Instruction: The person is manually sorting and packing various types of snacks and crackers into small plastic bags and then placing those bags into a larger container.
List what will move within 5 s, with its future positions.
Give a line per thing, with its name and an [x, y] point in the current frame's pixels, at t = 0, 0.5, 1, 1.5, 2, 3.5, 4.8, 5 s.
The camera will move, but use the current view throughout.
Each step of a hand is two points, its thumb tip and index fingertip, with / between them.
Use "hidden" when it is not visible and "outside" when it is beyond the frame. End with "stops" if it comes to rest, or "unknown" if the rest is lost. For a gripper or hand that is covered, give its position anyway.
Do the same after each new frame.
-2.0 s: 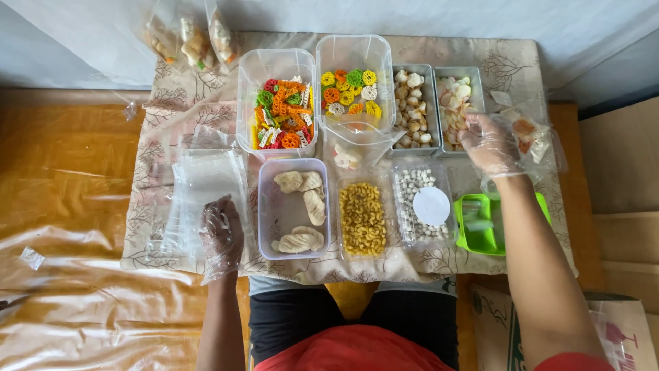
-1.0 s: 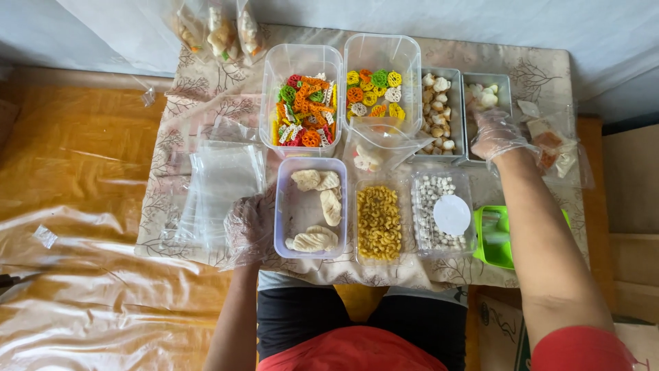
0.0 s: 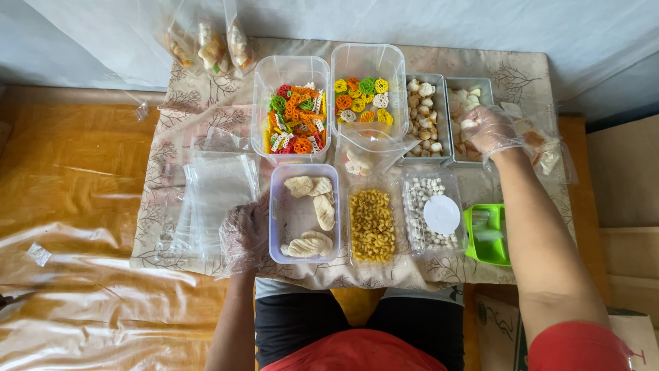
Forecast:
handful of pale orange-edged crackers: [470, 124] [468, 125] [479, 132] [479, 130] [450, 127] [387, 118] [379, 111] [377, 115]
left hand: [259, 209]/[257, 208] [258, 209]/[257, 209] [258, 208]/[256, 208] [256, 209]/[255, 207] [245, 203]/[242, 199] [350, 148]/[364, 139] [349, 156]/[361, 146] [350, 155]/[362, 146]
right hand: [468, 129]/[469, 122] [466, 131]/[465, 123] [479, 122]/[481, 113] [471, 116]/[472, 118] [451, 104]/[437, 111] [371, 133]/[370, 124] [361, 120]/[366, 108] [363, 123]/[365, 111]

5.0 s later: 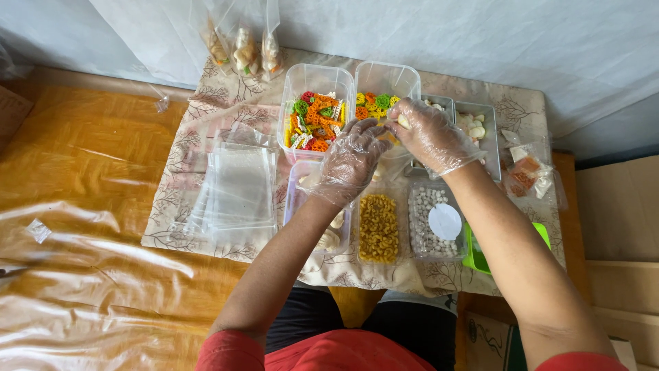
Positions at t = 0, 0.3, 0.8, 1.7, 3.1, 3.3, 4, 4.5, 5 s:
right hand: [390, 127]/[393, 116] [382, 120]/[390, 112] [377, 117]/[389, 114] [377, 122]/[391, 122] [376, 122]/[394, 124] [377, 122]/[395, 124] [378, 124]/[394, 124] [383, 119]/[395, 122] [478, 112]/[481, 121]

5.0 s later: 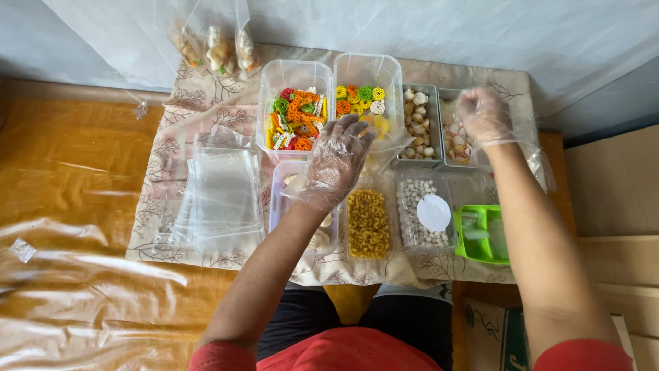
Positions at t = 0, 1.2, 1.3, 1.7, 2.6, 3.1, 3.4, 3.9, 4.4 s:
single white round cracker: hidden [471, 126] [455, 115] hidden hidden hidden hidden hidden hidden
left hand: [367, 146]/[372, 138] [371, 144]/[370, 142] [371, 144]/[371, 141] [369, 142]/[367, 140] [367, 146]/[367, 144] [366, 147]/[368, 144] [368, 145]/[370, 142] [344, 138]/[346, 119] [363, 137]/[364, 139]
right hand: [461, 97]/[466, 105] [479, 124]/[478, 114] [465, 111]/[467, 99] [381, 124]/[378, 120] [380, 131]/[381, 128] [383, 132]/[384, 126] [380, 132]/[381, 129] [419, 141]/[425, 120] [393, 145]/[392, 138]

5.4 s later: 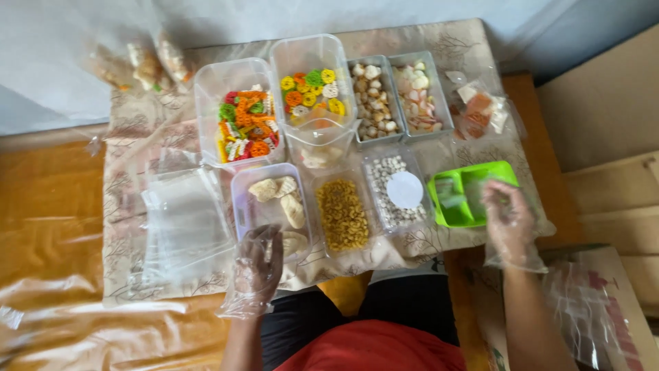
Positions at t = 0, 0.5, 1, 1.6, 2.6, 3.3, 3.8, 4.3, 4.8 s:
small empty clear plastic pouch: hidden hidden hidden [447, 192] [331, 225] [328, 224] [326, 215] [322, 221] [303, 224]
left hand: [281, 235]/[279, 227] [291, 230]/[290, 224] [284, 232]/[283, 226] [300, 227]/[298, 220] [314, 214]/[318, 218] [332, 240]/[325, 225] [342, 219]/[320, 205] [335, 216]/[326, 202] [315, 214]/[304, 204]
right hand: [487, 196]/[492, 184] [533, 198]/[541, 188] [473, 200]/[484, 184] [451, 195]/[459, 189] [340, 223]/[344, 216] [335, 229]/[334, 228] [331, 209]/[335, 197] [332, 219]/[332, 212] [338, 236]/[338, 218]

